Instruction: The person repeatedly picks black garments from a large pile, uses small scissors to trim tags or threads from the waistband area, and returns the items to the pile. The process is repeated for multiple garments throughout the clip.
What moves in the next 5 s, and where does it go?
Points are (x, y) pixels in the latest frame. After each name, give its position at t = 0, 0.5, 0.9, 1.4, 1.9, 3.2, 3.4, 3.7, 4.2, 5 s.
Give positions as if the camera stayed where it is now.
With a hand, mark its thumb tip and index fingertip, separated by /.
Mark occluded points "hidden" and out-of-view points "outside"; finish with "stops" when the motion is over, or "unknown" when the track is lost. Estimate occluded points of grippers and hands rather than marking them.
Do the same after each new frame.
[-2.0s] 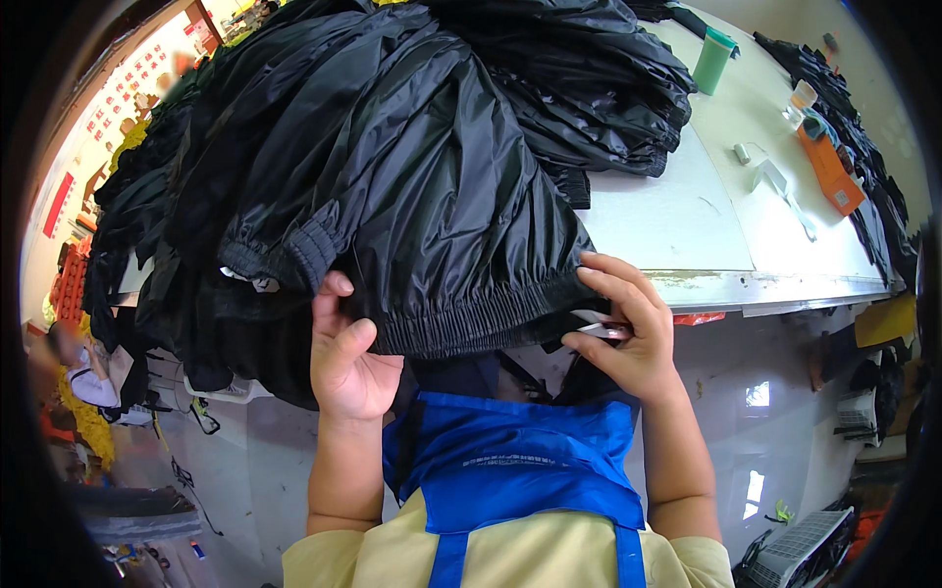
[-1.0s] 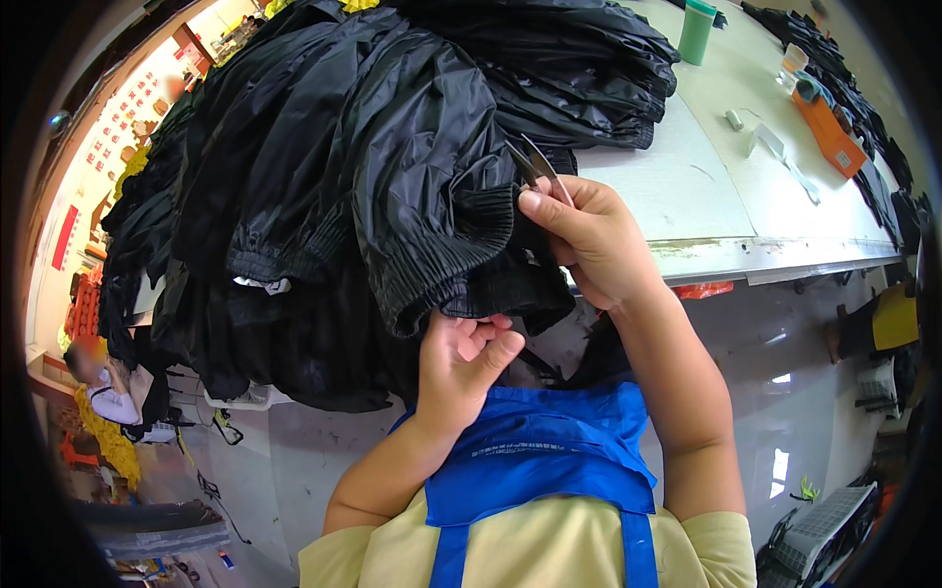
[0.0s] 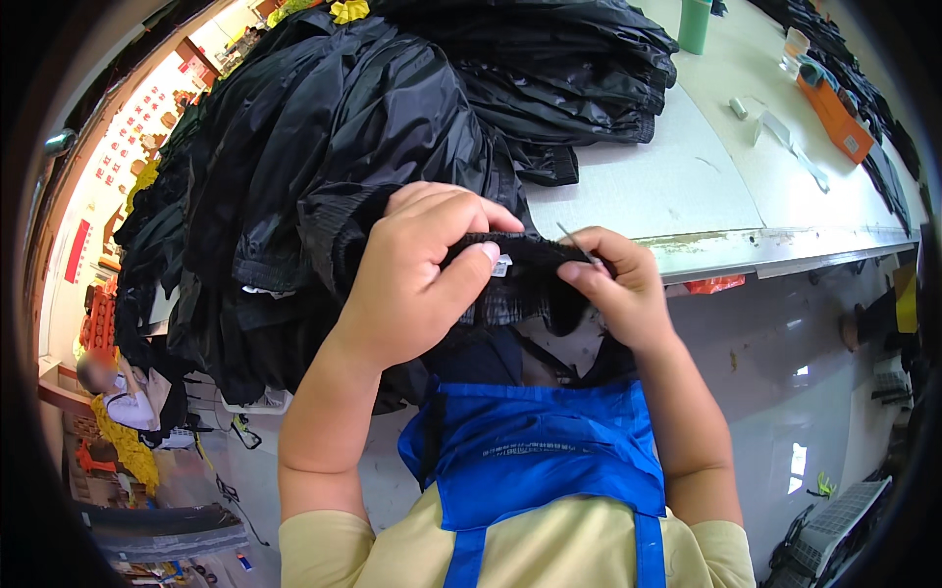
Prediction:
small metal thread snips: (584, 253) (598, 191) (570, 260) (578, 257) (574, 259) (658, 204) (629, 223) (580, 181) (555, 268) (522, 217)
black elastic-waist pants: (419, 169) (405, 166) (409, 164) (407, 163) (408, 165) (396, 179) (389, 167) (374, 201) (297, 249) (291, 231)
black elastic-waist pants: hidden hidden hidden hidden hidden (527, 153) (527, 153) (527, 153) (471, 198) (432, 245)
left hand: (480, 248)/(474, 247) (505, 243)/(502, 205) (504, 236)/(492, 202) (507, 242)/(498, 211) (506, 244)/(499, 217) (364, 237)/(373, 213) (334, 231)/(350, 204) (373, 313)/(394, 295) (235, 282)/(232, 269) (377, 347)/(358, 337)
right hand: (561, 275)/(563, 252) (597, 205)/(596, 184) (565, 288)/(588, 246) (569, 283)/(590, 252) (565, 283)/(590, 249) (641, 222)/(634, 197) (609, 228)/(585, 220) (575, 193)/(574, 169) (566, 276)/(552, 255) (527, 232)/(494, 201)

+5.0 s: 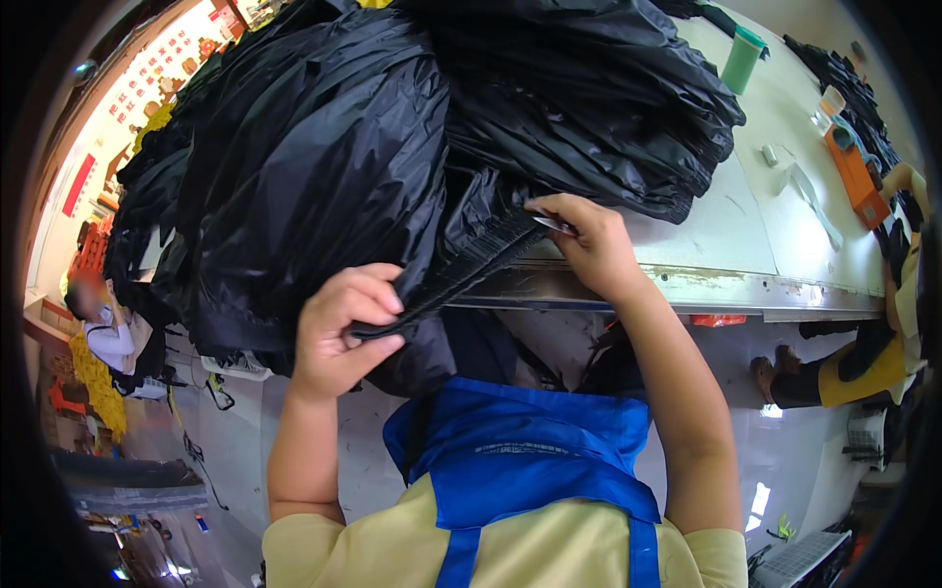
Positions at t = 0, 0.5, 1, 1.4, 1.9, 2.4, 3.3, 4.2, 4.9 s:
small metal thread snips: (556, 226) (555, 278) (566, 235) (535, 183) (608, 256) (583, 298) (503, 340) (491, 349) (558, 313)
black elastic-waist pants: (471, 243) (472, 256) (490, 257) (466, 273) (472, 263) (477, 256) (471, 251) (454, 260) (490, 261)
left hand: (394, 340)/(377, 327) (465, 353)/(445, 291) (467, 294)/(465, 256) (421, 275)/(431, 232) (441, 272)/(434, 229) (416, 299)/(440, 288) (423, 329)/(424, 303) (416, 316)/(422, 303) (458, 347)/(486, 311)
right hand: (558, 242)/(531, 206) (527, 313)/(521, 275) (534, 251)/(544, 250) (503, 199)/(510, 201) (587, 256)/(570, 246) (552, 307)/(540, 288) (503, 352)/(507, 339) (446, 364)/(462, 330) (523, 318)/(517, 322)

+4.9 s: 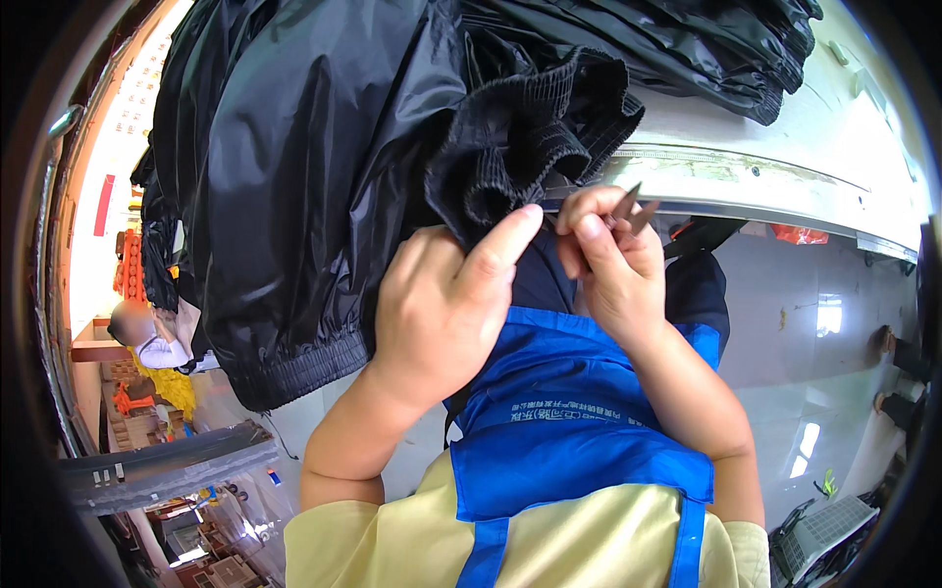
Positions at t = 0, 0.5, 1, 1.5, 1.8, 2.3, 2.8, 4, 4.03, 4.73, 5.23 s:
small metal thread snips: (630, 215) (650, 283) (547, 256) (603, 261) (581, 289) (610, 296) (606, 334) (560, 269) (564, 265) (556, 286) (555, 287)
black elastic-waist pants: (523, 140) (529, 114) (528, 117) (528, 125) (524, 136) (536, 153) (547, 165) (535, 159) stops
left hand: (494, 269)/(526, 215) (483, 259)/(506, 194) (481, 263)/(510, 193) (498, 277)/(490, 192) (496, 293)/(475, 203) (499, 303)/(452, 256) (486, 286)/(495, 232) (450, 281)/(482, 231) (448, 281)/(483, 231) (448, 275)/(489, 231) (455, 276)/(494, 230)
right hand: (582, 222)/(573, 228) (621, 312)/(629, 253) (525, 288)/(555, 250) (528, 277)/(552, 234) (581, 244)/(558, 206) (610, 268)/(598, 242) (585, 303)/(582, 280) (575, 297)/(577, 243) (575, 297)/(578, 243) (574, 305)/(577, 264) (570, 301)/(582, 260)

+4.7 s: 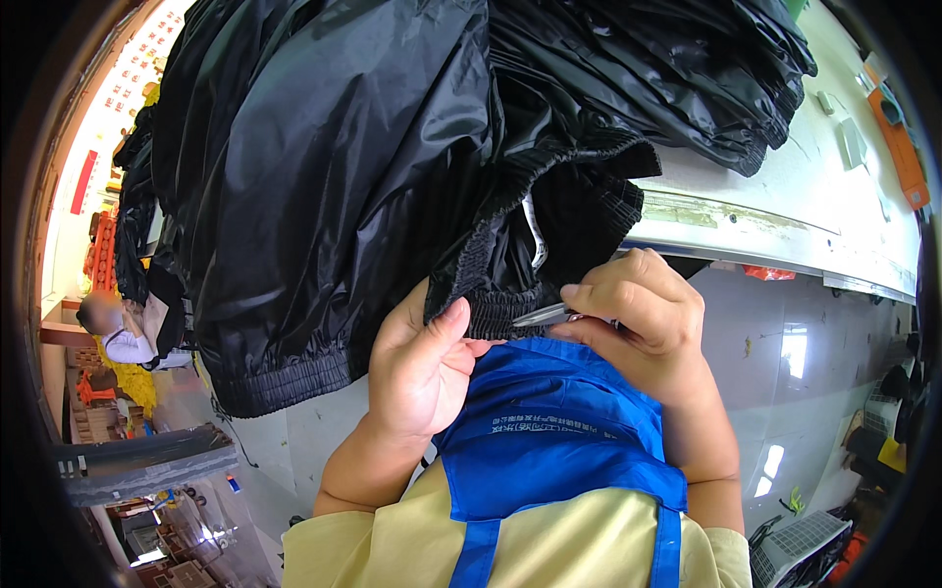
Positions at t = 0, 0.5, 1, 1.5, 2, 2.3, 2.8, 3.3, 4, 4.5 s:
small metal thread snips: (552, 316) (552, 317) (610, 340) (583, 322) (578, 310) (580, 335) (739, 185) (624, 394) (649, 330) (669, 320)
black elastic-waist pants: (545, 198) (549, 196) (551, 195) (552, 195) (552, 195) (547, 195) (486, 193) hidden hidden hidden
black elastic-waist pants: hidden hidden hidden hidden hidden (657, 100) (657, 100) (647, 141) (572, 141) (563, 139)
left hand: (457, 301)/(495, 262) (464, 303)/(501, 262) (471, 307)/(501, 264) (462, 308)/(495, 260) (469, 306)/(500, 270) (482, 329)/(481, 303) (338, 319)/(338, 287) (643, 357)/(632, 316) (334, 280)/(423, 193) (545, 280)/(550, 218)
right hand: (566, 334)/(574, 298) (563, 330)/(579, 294) (556, 337)/(560, 328) (583, 347)/(601, 299) (572, 334)/(592, 289) (575, 361)/(590, 315) (757, 189)/(749, 133) (612, 349)/(621, 308) (652, 285)/(655, 241) (654, 306)/(673, 243)

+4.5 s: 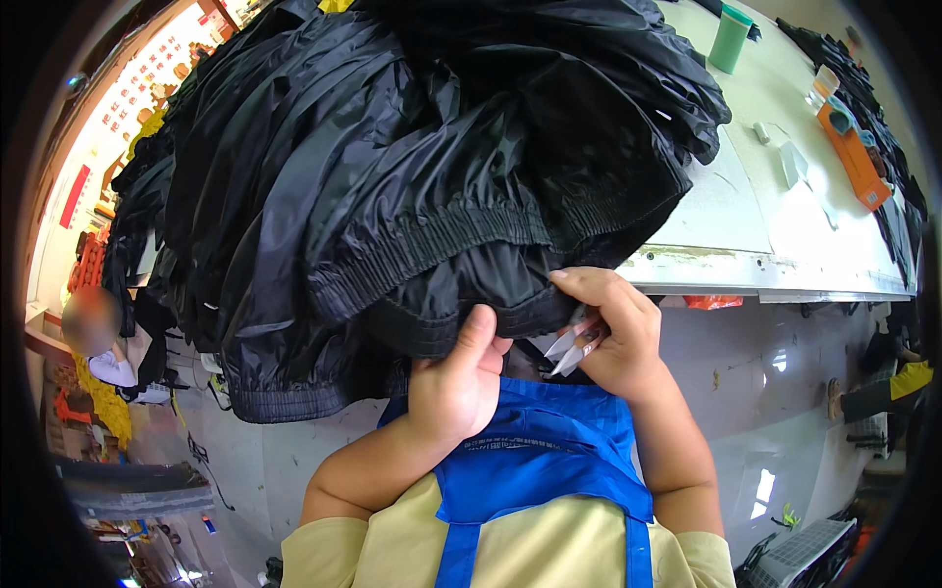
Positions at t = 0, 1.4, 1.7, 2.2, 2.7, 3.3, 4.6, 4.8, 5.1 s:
small metal thread snips: (577, 341) (544, 331) (560, 341) (564, 342) (563, 323) (479, 312) (564, 249) (524, 254) (595, 229)
black elastic-waist pants: (493, 206) (490, 202) (488, 203) (488, 200) (496, 215) (513, 214) (511, 177) (508, 174) (500, 197)
left hand: (469, 312)/(475, 267) (452, 322)/(482, 291) (448, 321)/(474, 295) (450, 329)/(479, 297) (515, 350)/(517, 313) (517, 342)/(524, 313) (497, 276)/(461, 241) (502, 287)/(457, 250) (491, 320)/(448, 258)
right hand: (567, 332)/(571, 279) (555, 347)/(558, 309) (566, 355)/(572, 315) (555, 359)/(572, 318) (528, 330)/(548, 260) (490, 337)/(498, 289) (559, 273)/(572, 231) (535, 271)/(541, 229) (540, 259)/(565, 193)

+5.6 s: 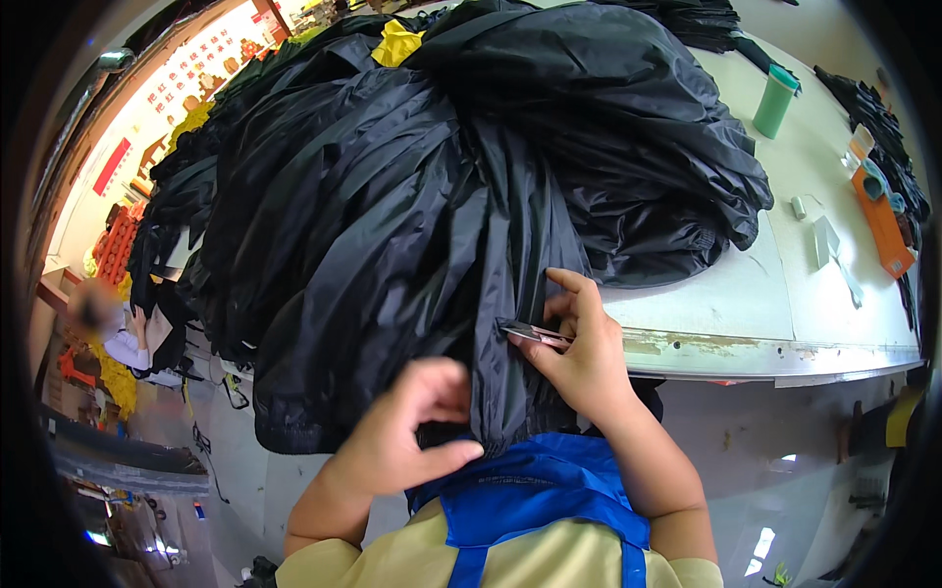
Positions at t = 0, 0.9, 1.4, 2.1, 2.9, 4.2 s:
small metal thread snips: (536, 334) (623, 317) hidden hidden outside hidden
black elastic-waist pants: (515, 287) (518, 289) (475, 307) (468, 256) (468, 256) hidden
bundle of black garments with yellow tie: (449, 147) (449, 147) (449, 147) (449, 147) (449, 147) (389, 179)
left hand: (477, 450)/(463, 373) (465, 299)/(455, 261) (432, 281)/(450, 195) (479, 375)/(498, 350) (463, 402)/(462, 369) (389, 321)/(399, 290)
right hand: (520, 346)/(555, 278) (585, 317)/(605, 294) (511, 399)/(493, 390) (653, 110)/(647, 97) outside (654, 91)/(672, 103)

